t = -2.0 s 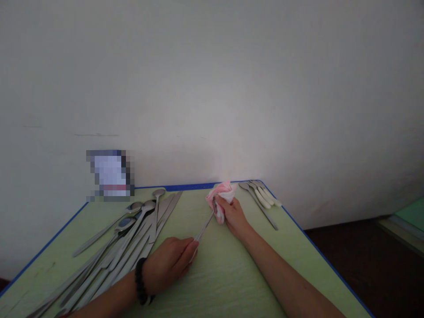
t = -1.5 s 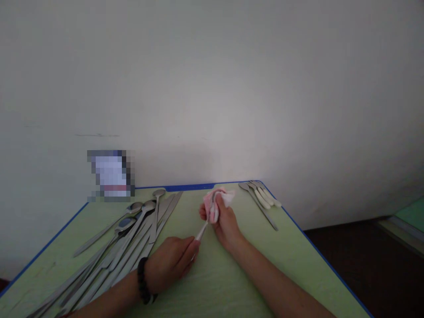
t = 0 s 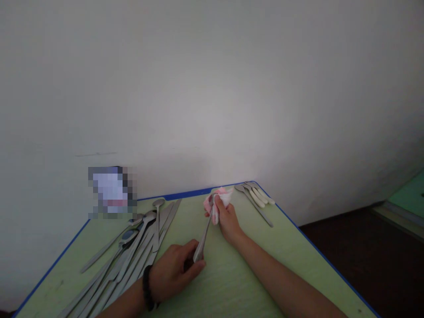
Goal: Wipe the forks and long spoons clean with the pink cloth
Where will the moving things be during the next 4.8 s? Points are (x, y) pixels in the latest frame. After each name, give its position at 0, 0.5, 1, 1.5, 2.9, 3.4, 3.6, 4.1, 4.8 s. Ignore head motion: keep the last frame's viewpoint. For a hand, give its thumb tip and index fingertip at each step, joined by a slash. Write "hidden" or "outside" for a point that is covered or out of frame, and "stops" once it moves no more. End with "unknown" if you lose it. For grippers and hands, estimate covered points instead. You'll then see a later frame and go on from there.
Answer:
left hand: (206, 260)/(199, 264) (211, 273)/(197, 273) (211, 274)/(197, 273) (204, 254)/(201, 260) (202, 255)/(195, 263) stops
right hand: (217, 195)/(211, 205) (213, 197)/(210, 210) (211, 199)/(208, 211) (213, 198)/(209, 215) (214, 199)/(212, 210) (212, 200)/(212, 210) (213, 201)/(212, 211) (214, 204)/(211, 213) (214, 200)/(212, 207)

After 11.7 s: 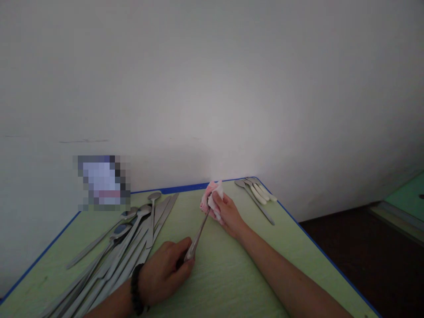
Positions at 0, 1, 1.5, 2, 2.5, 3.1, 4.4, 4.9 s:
left hand: (194, 258)/(188, 266) (197, 254)/(201, 244) (200, 264)/(204, 236) (187, 267)/(208, 247) (190, 268)/(208, 255) (191, 266)/(207, 257) (186, 265)/(208, 252) (200, 262)/(205, 260)

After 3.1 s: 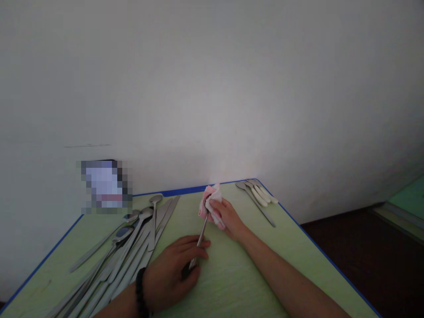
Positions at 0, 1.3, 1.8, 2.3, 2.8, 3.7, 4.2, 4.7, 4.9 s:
left hand: (193, 268)/(208, 259) (188, 267)/(210, 255) (201, 265)/(207, 263) (194, 245)/(200, 254) (190, 240)/(195, 243) (193, 250)/(200, 255) (194, 251)/(201, 256) (195, 251)/(201, 256) (197, 256)/(202, 257)
right hand: (210, 201)/(207, 201) (216, 194)/(212, 207) (221, 190)/(216, 202) (212, 195)/(210, 207) (212, 197)/(209, 207) (208, 199)/(203, 207) (216, 195)/(205, 208) (211, 196)/(204, 205) (217, 191)/(212, 198)

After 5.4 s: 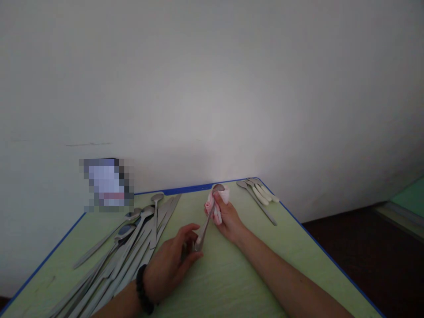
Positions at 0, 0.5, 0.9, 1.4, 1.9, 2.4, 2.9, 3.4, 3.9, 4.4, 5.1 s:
long metal spoon: (208, 219) (207, 217) (206, 216) (206, 217) (197, 216) (196, 220) (201, 219) (202, 220) (201, 219) (203, 220) (203, 225)
pink cloth: (216, 202) (215, 203) (214, 203) (213, 204) (210, 206) (212, 201) (208, 208) (212, 205) (208, 208) (209, 207) (217, 204)
left hand: (198, 248)/(200, 230) (200, 247)/(195, 255) (197, 242)/(192, 253) (199, 244)/(194, 255) (186, 234)/(185, 248) (183, 239)/(178, 255) (198, 252)/(189, 260) (189, 251)/(184, 256) (188, 253)/(184, 258) (189, 257)/(188, 258) (187, 260)/(186, 264)
right hand: (215, 191)/(212, 198) (213, 193)/(209, 200) (214, 192)/(209, 199) (211, 194)/(206, 200) (210, 195)/(206, 202) (212, 194)/(211, 195) (206, 200)/(202, 206) (222, 188)/(213, 190) (206, 199)/(204, 204) (205, 200)/(203, 207) (218, 188)/(214, 193)

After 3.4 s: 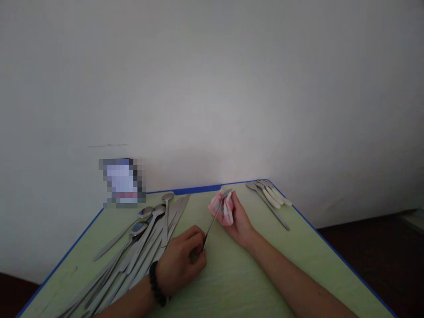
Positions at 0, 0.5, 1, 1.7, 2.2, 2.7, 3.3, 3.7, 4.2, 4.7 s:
long metal spoon: (213, 222) (211, 220) (213, 222) (213, 227) (206, 229) (212, 228) (212, 217) (215, 218) (213, 218) (208, 220)
left hand: (200, 252)/(195, 257) (199, 254)/(195, 258) (200, 258)/(199, 259) (197, 261)/(197, 265) (203, 250)/(201, 257) (207, 253)/(205, 256) (210, 255)/(220, 256) (209, 256)/(220, 255) (210, 255)/(222, 249) (198, 240)/(208, 248)
right hand: (232, 190)/(223, 192) (216, 200)/(214, 205) (216, 201)/(213, 208) (228, 190)/(224, 195) (218, 199)/(213, 202) (222, 195)/(222, 197) (213, 207)/(212, 216) (234, 188)/(221, 196) (215, 206)/(216, 202) (225, 195)/(221, 196)

